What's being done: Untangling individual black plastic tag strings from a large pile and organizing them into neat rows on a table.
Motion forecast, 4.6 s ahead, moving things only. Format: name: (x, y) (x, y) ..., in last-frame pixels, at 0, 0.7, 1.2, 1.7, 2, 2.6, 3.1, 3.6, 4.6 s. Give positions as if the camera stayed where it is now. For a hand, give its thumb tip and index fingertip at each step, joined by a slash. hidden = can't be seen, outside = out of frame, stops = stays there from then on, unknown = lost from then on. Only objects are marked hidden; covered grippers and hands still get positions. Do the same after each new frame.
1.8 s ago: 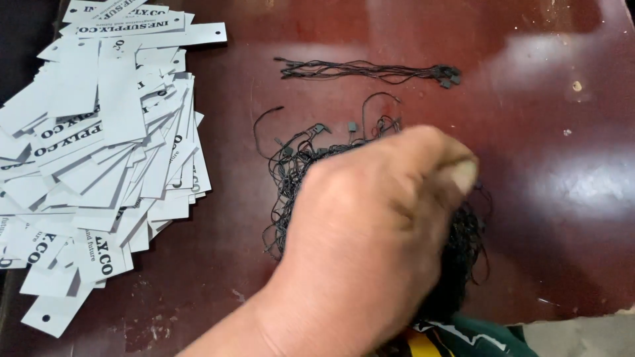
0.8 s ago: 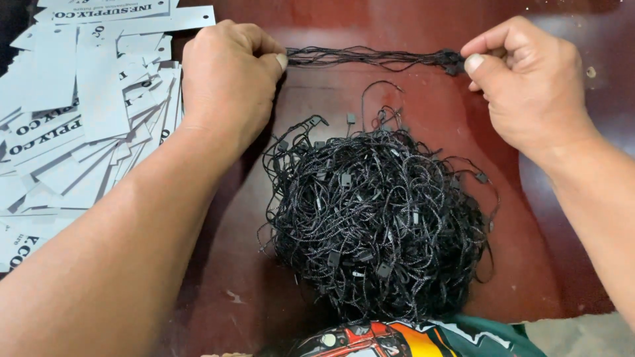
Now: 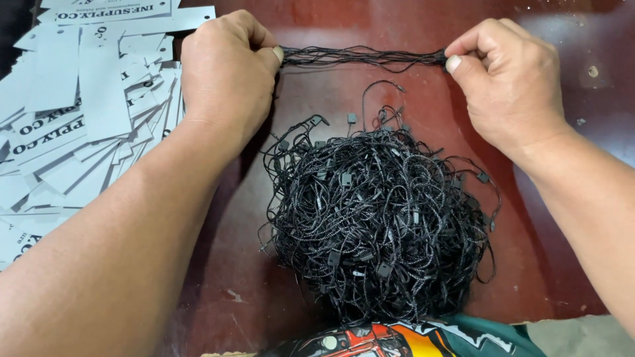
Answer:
black tag string: (364, 58) (369, 59) (369, 59) (365, 52) (352, 44) (367, 49) (379, 52) (373, 55) (379, 59)
left hand: (268, 54)/(272, 61) (273, 55)/(271, 59) (270, 53)/(271, 59) (275, 52)/(270, 61) (281, 45)/(276, 56) outside/(259, 3) (289, 51)/(282, 61) (283, 58)/(280, 71) (289, 70)/(284, 77)
right hand: (460, 58)/(454, 59) (469, 56)/(462, 59) (469, 55)/(463, 52) (479, 47)/(472, 45) (495, 37)/(489, 27) (506, 35)/(490, 42) (471, 40)/(468, 49) (467, 50)/(460, 49) (472, 57)/(466, 45)

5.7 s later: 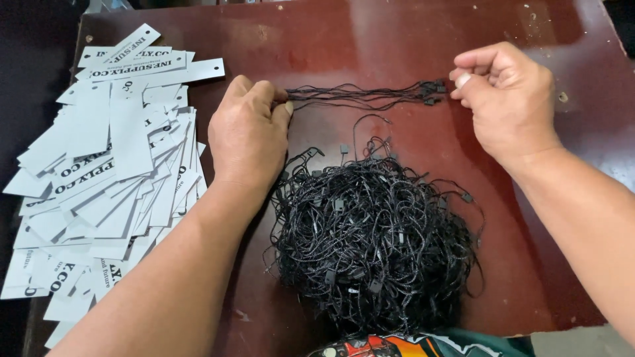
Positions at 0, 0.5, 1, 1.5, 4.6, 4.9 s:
black tag string: hidden (444, 193) (427, 181) (408, 168) hidden (418, 84)
left hand: (285, 102)/(281, 108) (268, 96)/(275, 93) (285, 100)/(286, 99) (288, 106)/(290, 103) (346, 41)/(348, 46) (375, 102)/(384, 113)
right hand: (458, 75)/(457, 65) (468, 201)/(475, 195) (456, 173)/(448, 169) (421, 137)/(404, 135) (477, 43)/(520, 77) (460, 44)/(466, 51)

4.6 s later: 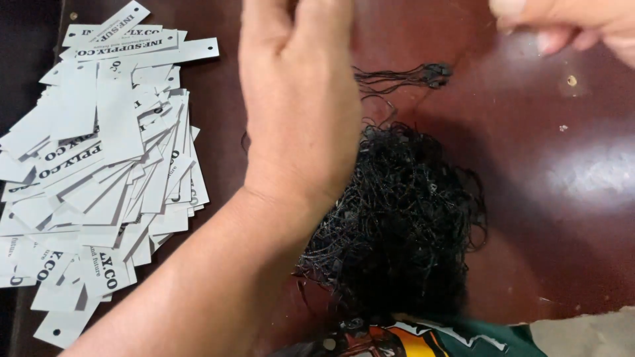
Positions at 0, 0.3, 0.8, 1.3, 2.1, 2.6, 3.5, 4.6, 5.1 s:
black tag string: hidden (425, 57) (354, 97) (359, 86) (354, 86) (356, 88) (348, 89) stops
left hand: outside/(353, 5) (379, 78)/(388, 90) (270, 98)/(243, 115) (262, 96)/(268, 104) (273, 85)/(270, 95) (270, 88)/(272, 94) (339, 129)/(317, 132) (456, 164)/(425, 107) (486, 186)/(456, 106)
right hand: (489, 14)/(533, 50) (468, 18)/(474, 25) (435, 99)/(435, 100) (452, 73)/(453, 72) (440, 74)/(437, 74) (441, 74)/(438, 74) (454, 128)/(441, 123) (459, 130)/(460, 125) (548, 60)/(530, 65)

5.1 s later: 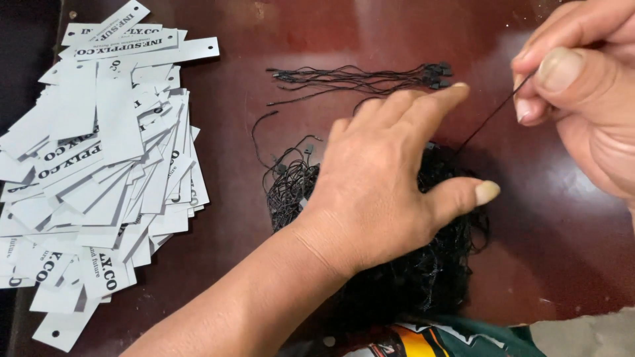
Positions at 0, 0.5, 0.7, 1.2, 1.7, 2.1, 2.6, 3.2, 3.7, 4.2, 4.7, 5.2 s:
black tag string: (493, 112) (446, 127) (417, 117) (411, 115) (409, 109) hidden hidden hidden hidden hidden hidden hidden
black tag string: hidden hidden hidden hidden hidden (453, 149) (441, 145) (480, 148) (560, 92) (508, 69) (441, 41) (379, 57)
left hand: (486, 183)/(456, 103) (435, 140)/(439, 148) (421, 132)/(429, 145) (403, 135)/(407, 151) (401, 139)/(401, 125) (403, 140)/(388, 94) (447, 186)/(444, 132) (443, 170)/(421, 181) (487, 163)/(482, 174) (365, 64)/(384, 74) (370, 46)/(389, 71) (290, 49)/(292, 72)
right hand: (548, 58)/(530, 62) (518, 27)/(507, 10) (458, 146)/(442, 128) (458, 177)/(440, 159) (455, 174)/(450, 164) (472, 155)/(458, 152) (448, 147)/(451, 138) (521, 131)/(510, 100) unknown

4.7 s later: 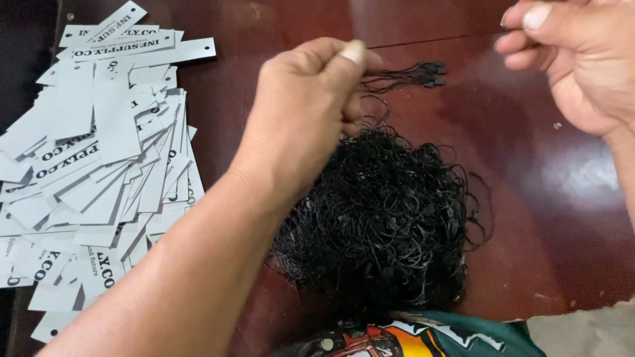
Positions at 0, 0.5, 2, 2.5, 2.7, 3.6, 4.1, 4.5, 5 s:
black tag string: (432, 40) (372, 57) hidden hidden hidden hidden hidden hidden hidden
black tag string: hidden hidden hidden (428, 163) (430, 151) (477, 151) (460, 136) (445, 122) (426, 105)
left hand: (360, 45)/(380, 69) (284, 49)/(286, 72) (253, 61)/(262, 41) (393, 158)/(369, 172) (390, 158)/(370, 170) (510, 163)/(490, 94) (457, 182)/(446, 180) (454, 175)/(431, 186) (465, 168)/(452, 154)
right hand: (529, 15)/(517, 18) (459, 54)/(459, 51) (474, 101)/(464, 92) (437, 166)/(433, 167) (441, 160)/(430, 147) (492, 138)/(496, 116) unknown

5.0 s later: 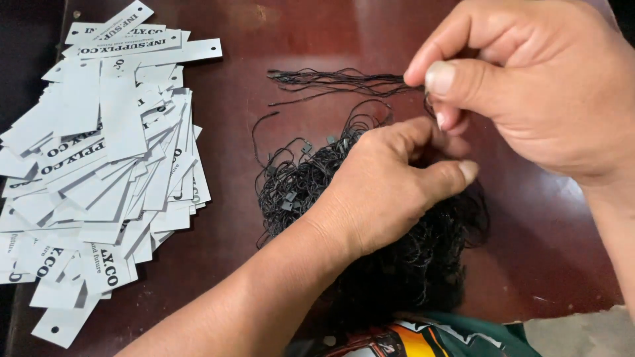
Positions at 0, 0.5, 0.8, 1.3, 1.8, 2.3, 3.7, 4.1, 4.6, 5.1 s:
black tag string: (431, 109) (430, 104) (475, 104) (479, 51) (366, 95) (360, 91) (358, 78) hidden hidden hidden
left hand: (469, 171)/(456, 158) (440, 149)/(430, 174) (433, 141)/(433, 160) (399, 101)/(415, 118) (268, 95)/(277, 114) (267, 103)/(272, 116) (269, 80)/(272, 89) (268, 82)/(271, 80) (398, 169)/(396, 147) (394, 185)/(388, 173)
right hand: (433, 66)/(421, 65) (439, 12)/(431, 15) (545, 6)/(547, 14) outside (456, 93)/(458, 86) (452, 81)/(455, 82) (447, 69)/(442, 69) (467, 70)/(457, 61) (445, 142)/(427, 131) (471, 167)/(441, 158)

